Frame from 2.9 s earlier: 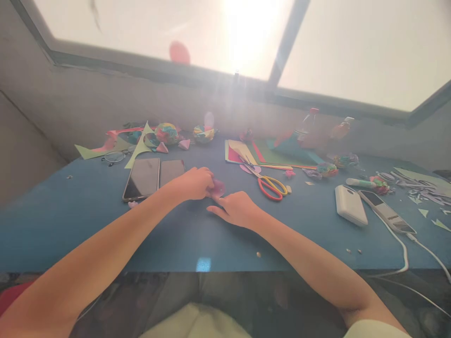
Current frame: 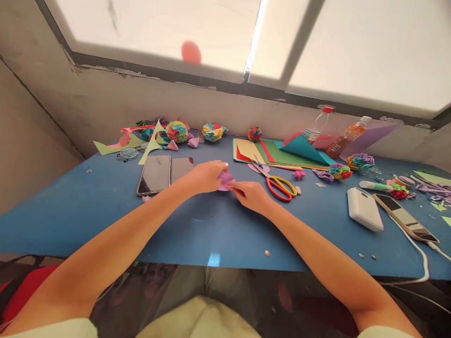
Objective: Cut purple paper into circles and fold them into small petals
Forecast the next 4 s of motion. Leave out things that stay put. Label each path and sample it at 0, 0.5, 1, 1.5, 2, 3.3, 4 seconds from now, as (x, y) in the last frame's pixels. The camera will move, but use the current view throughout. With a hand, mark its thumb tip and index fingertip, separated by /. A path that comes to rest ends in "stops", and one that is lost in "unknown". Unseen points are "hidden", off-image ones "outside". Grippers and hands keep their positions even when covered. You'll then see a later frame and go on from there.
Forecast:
small purple paper circle: (226, 181) (229, 174) (235, 175) (238, 172) (235, 171) (235, 165) (234, 168)
left hand: (222, 180)/(226, 176) (221, 176)/(219, 181) (231, 178)/(231, 182) (239, 179)/(233, 175) (237, 174)/(233, 175) (232, 155)/(237, 170) (243, 174)/(243, 174)
right hand: (233, 189)/(227, 187) (227, 188)/(234, 182) (237, 182)/(233, 165) (240, 173)/(237, 173) (238, 173)/(236, 177) (245, 174)/(238, 169) (241, 178)/(238, 179)

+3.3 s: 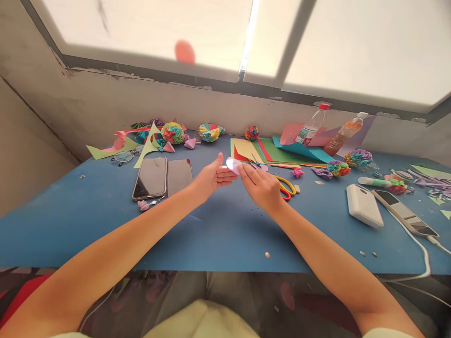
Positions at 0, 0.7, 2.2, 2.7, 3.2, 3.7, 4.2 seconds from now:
small purple paper circle: (233, 165) (232, 169) (236, 181) (232, 180) (231, 175) (236, 172) (240, 166)
left hand: (229, 156)/(235, 171) (241, 175)/(241, 174) (239, 172)/(238, 184) (233, 170)/(229, 180) (230, 166)/(227, 174) (234, 166)/(235, 174) (234, 163)/(236, 171)
right hand: (243, 175)/(236, 169) (239, 179)/(236, 180) (241, 173)/(242, 175) (235, 178)/(235, 184) (234, 182)/(233, 173) (240, 181)/(237, 164) (249, 171)/(241, 175)

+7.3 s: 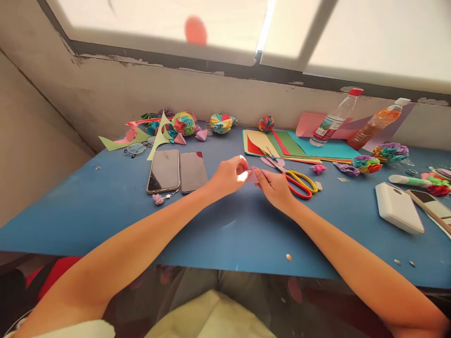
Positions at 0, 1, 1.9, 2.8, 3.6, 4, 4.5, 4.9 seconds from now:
small purple paper circle: (251, 175) (250, 172) (255, 173) (256, 171) (256, 170) (257, 170) (259, 168) (257, 166)
right hand: (257, 172)/(254, 185) (261, 173)/(251, 170) (259, 171)/(258, 173) (255, 173)/(254, 173) (253, 175)/(250, 172) (254, 175)/(249, 172) (259, 172)/(255, 172) (257, 174)/(253, 169)

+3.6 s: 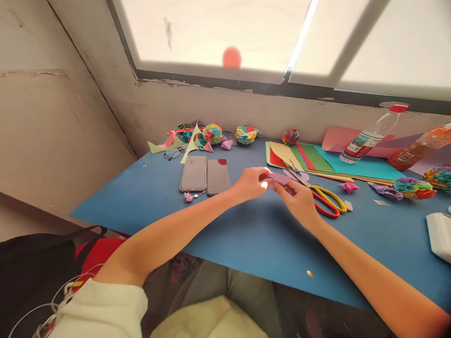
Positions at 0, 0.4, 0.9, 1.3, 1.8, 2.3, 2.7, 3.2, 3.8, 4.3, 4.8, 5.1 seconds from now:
left hand: (270, 181)/(272, 183) (271, 181)/(274, 183) (277, 177)/(276, 179) (280, 176)/(273, 187) (280, 173)/(270, 184) (279, 174)/(271, 184) (276, 177)/(271, 184) (276, 178)/(273, 184) (279, 176)/(268, 188) (275, 177)/(266, 188) (277, 182)/(268, 190) (273, 180)/(265, 187)
right hand: (275, 184)/(271, 180) (276, 184)/(271, 180) (282, 181)/(277, 181) (280, 183)/(275, 178) (279, 182)/(275, 178) (278, 184)/(274, 181) (285, 180)/(279, 184) (283, 181)/(279, 182) (285, 179)/(284, 187) (293, 171)/(281, 179) (279, 179)/(274, 181) (280, 178)/(277, 183)

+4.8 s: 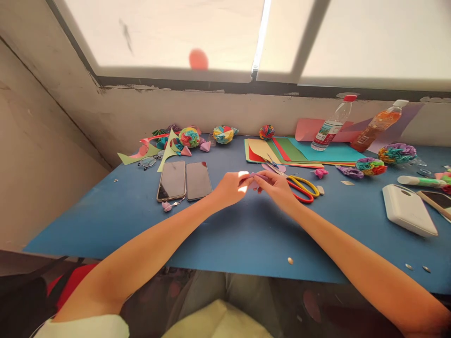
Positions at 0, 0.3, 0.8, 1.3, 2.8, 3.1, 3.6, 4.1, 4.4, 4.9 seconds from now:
small purple paper circle: (254, 180) (254, 178) (250, 172) (255, 176) (251, 189) (250, 186) (252, 187) (253, 182) (253, 186) (251, 180)
left hand: (252, 180)/(246, 188) (249, 178)/(242, 186) (242, 170)/(240, 184) (248, 176)/(243, 187) (249, 182)/(245, 188) (249, 179)/(245, 187) (253, 183)/(249, 189) (254, 188)/(250, 190) (255, 185)/(250, 190) (249, 174)/(252, 184)
right hand: (253, 176)/(251, 179) (254, 175)/(253, 180) (256, 176)/(258, 177) (258, 177)/(255, 180) (250, 186)/(256, 192) (250, 182)/(264, 195) (253, 180)/(253, 196) (255, 179)/(265, 191) (254, 180)/(262, 192) (257, 177)/(259, 189)

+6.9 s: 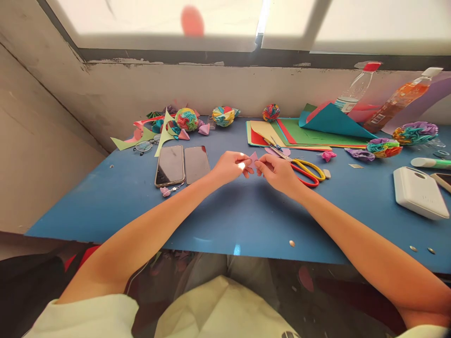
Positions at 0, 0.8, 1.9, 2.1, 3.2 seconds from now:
left hand: (251, 163)/(253, 169) (256, 169)/(252, 178) (250, 159)/(245, 167) (254, 160)/(245, 170) (255, 158)/(246, 164)
right hand: (256, 164)/(258, 171) (255, 161)/(261, 174) (252, 167)/(262, 179) (253, 166)/(263, 179) (254, 164)/(257, 175)

